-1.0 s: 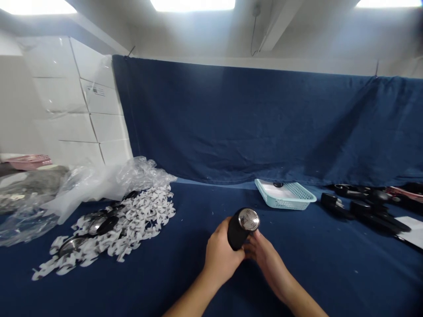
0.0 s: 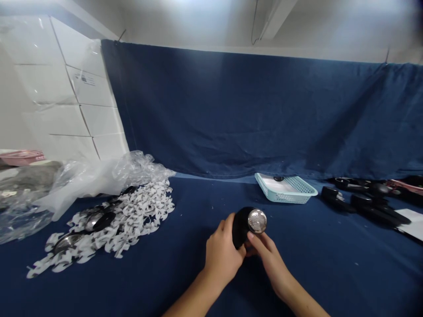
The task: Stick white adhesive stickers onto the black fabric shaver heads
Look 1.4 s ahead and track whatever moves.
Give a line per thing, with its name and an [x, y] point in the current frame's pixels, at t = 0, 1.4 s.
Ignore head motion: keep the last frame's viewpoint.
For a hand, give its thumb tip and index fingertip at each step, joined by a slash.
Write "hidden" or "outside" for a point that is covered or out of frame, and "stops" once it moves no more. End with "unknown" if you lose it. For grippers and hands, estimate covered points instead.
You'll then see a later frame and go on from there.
black fabric shaver with metal mesh head: [247, 227] [166, 241]
left hand: [239, 241]/[235, 214] [171, 259]/[174, 242]

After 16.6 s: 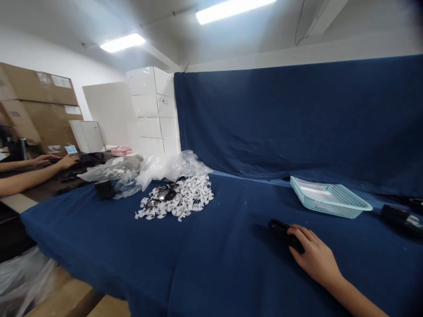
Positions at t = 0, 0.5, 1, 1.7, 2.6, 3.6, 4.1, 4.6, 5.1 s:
small white round blade piece: hidden hidden hidden hidden hidden hidden [212, 205] [249, 211] [250, 213]
right hand: [296, 245]/[289, 234] [296, 245]/[288, 234] [294, 245]/[288, 234] [296, 246]/[289, 233] [295, 245]/[288, 232] [296, 245]/[287, 232] [296, 246]/[286, 230] [295, 249]/[297, 221] [289, 250]/[287, 225]

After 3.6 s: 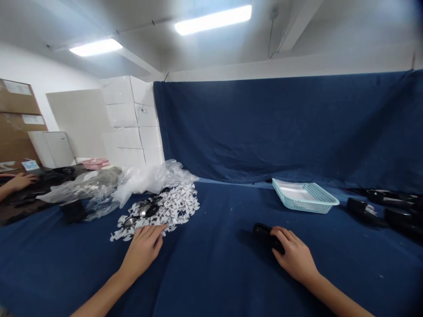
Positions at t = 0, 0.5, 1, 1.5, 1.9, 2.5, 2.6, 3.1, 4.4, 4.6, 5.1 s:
black fabric shaver body: [268, 238] [269, 237] [274, 237] [269, 238] [270, 238] [269, 237] [270, 237] [270, 237] [282, 239] stops
small white round blade piece: hidden [197, 216] [234, 219] [235, 220] [236, 221] [237, 219] [238, 220] [237, 221] [288, 217] [283, 216] [283, 219]
left hand: [162, 234]/[168, 226] [198, 218]/[197, 212] [236, 217]/[235, 213] [236, 221]/[235, 212] [236, 225]/[236, 213] [238, 223]/[236, 211] [238, 223]/[236, 211] [236, 223]/[236, 212] [276, 218]/[290, 211] [271, 222]/[285, 213] [271, 228]/[282, 213]
right hand: [280, 247]/[271, 235] [280, 248]/[270, 233] [279, 251]/[279, 223] [274, 253]/[271, 228] [274, 253]/[271, 228] [273, 252]/[270, 228] [273, 252]/[270, 228] [273, 251]/[271, 228] [291, 210]/[284, 213] [290, 218]/[283, 211] [290, 219]/[284, 212]

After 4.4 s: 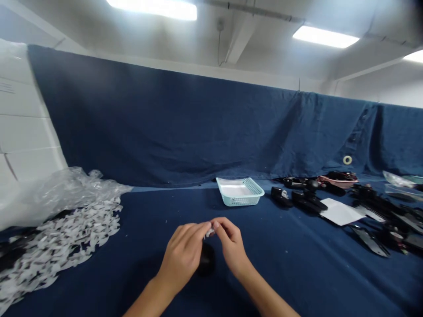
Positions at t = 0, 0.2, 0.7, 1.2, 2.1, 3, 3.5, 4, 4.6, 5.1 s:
small white round blade piece: [210, 232] [205, 232] [204, 236] [203, 239] [206, 241] [206, 245] hidden hidden [189, 258] [188, 261]
left hand: [198, 236]/[211, 225] [193, 242]/[204, 229] [192, 250]/[198, 232] [198, 252]/[199, 230] [200, 251]/[202, 235] [199, 255]/[203, 238] [205, 263]/[210, 265] outside [190, 259]/[193, 260] [190, 263]/[191, 265]
right hand: [213, 222]/[208, 226] [210, 233]/[207, 224] [211, 234]/[208, 225] [212, 238]/[210, 224] [204, 244]/[208, 232] [208, 237]/[206, 231] [216, 231]/[216, 230] [219, 229]/[220, 230] [213, 233]/[210, 229] [195, 259]/[192, 260]

